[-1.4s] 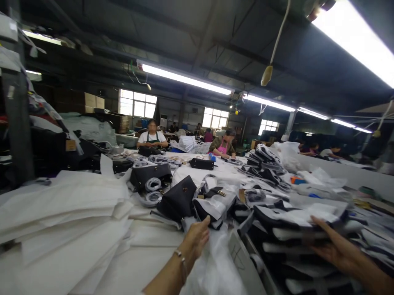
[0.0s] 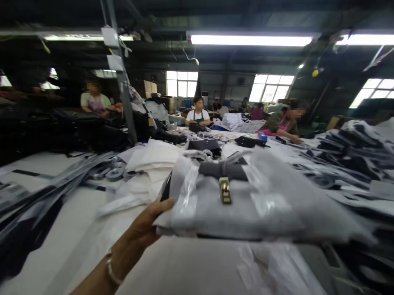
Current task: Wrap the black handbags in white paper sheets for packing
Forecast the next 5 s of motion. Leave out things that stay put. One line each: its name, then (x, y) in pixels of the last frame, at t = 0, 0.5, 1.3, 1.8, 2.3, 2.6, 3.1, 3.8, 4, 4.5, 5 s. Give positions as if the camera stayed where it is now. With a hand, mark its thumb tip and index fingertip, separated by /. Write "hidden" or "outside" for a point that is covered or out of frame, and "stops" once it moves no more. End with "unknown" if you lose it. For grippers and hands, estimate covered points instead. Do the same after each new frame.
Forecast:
paper-wrapped black handbag with gold clasp: hidden (200, 256) (198, 277) (193, 287) (193, 286) (189, 287) (186, 286) (189, 285) (192, 287) (199, 283) (196, 285)
folded white paper strip: hidden hidden (203, 194) (180, 255) (184, 272) (182, 273) (172, 272) (175, 270) (193, 271) (199, 257) (197, 263)

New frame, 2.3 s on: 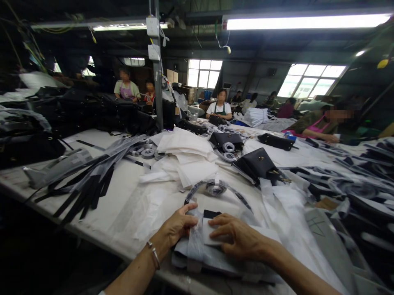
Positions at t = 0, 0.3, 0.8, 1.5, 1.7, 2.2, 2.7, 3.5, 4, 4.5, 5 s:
paper-wrapped black handbag with gold clasp: (219, 243) (216, 243) (213, 242) (215, 243) (218, 243) (223, 243) (221, 243) (223, 244) (221, 246) (220, 247) (226, 249)
folded white paper strip: (212, 232) (210, 233) (202, 231) (203, 230) (219, 233) (223, 225) (222, 229) (220, 241) (218, 240) (228, 243) (229, 248)
left hand: (198, 223)/(196, 207) (196, 219)/(193, 202) (190, 230)/(197, 204) (190, 224)/(188, 203) (187, 216)/(191, 204) (232, 217)/(229, 217) (225, 213)/(220, 216) (234, 241)/(237, 232) (227, 228)/(230, 233) (226, 231)/(228, 236) (228, 237)/(231, 236)
right hand: (228, 250)/(208, 241) (217, 247)/(206, 232) (211, 242)/(211, 231) (212, 247)/(208, 232) (241, 218)/(238, 216) (251, 233)/(252, 230) (242, 243)/(246, 239) (253, 238)/(254, 242) (245, 245)/(249, 241) (253, 243)/(252, 235) (244, 226)/(241, 227)

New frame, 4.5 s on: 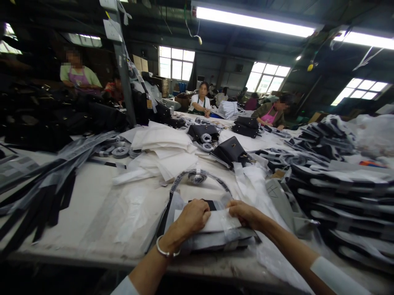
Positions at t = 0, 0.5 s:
right hand: (231, 216)/(229, 210) (222, 204)/(220, 206)

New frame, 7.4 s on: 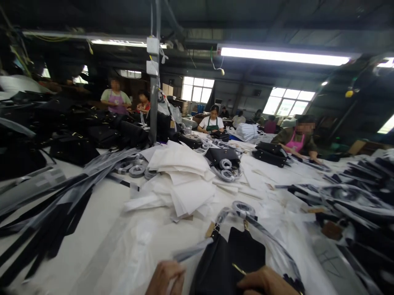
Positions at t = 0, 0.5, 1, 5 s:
black handbag with gold clasp: (234, 269) (239, 248) hidden hidden
right hand: (246, 290)/(236, 292) (248, 226)/(244, 231) unknown

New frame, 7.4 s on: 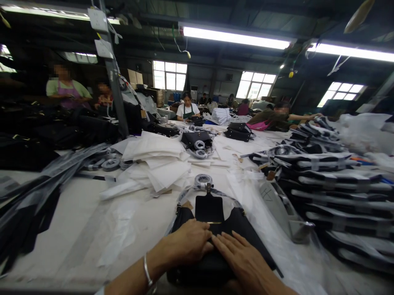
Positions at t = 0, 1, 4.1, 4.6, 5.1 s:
black handbag with gold clasp: (214, 244) (208, 231) (199, 236) (207, 239) (203, 235)
right hand: (226, 283)/(209, 240) (218, 254)/(211, 235) (242, 256)/(217, 240) unknown

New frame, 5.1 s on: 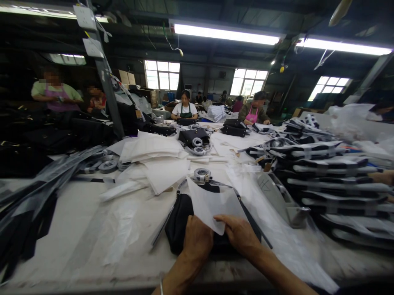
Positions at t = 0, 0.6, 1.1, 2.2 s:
white paper sheet: (215, 206) (212, 216) stops
left hand: (210, 226)/(214, 221) (206, 254)/(211, 250) (207, 231)/(212, 230) (211, 236)/(216, 233)
right hand: (228, 226)/(213, 219) (224, 237)/(209, 229) (228, 246)/(209, 230) (215, 230)/(219, 234)

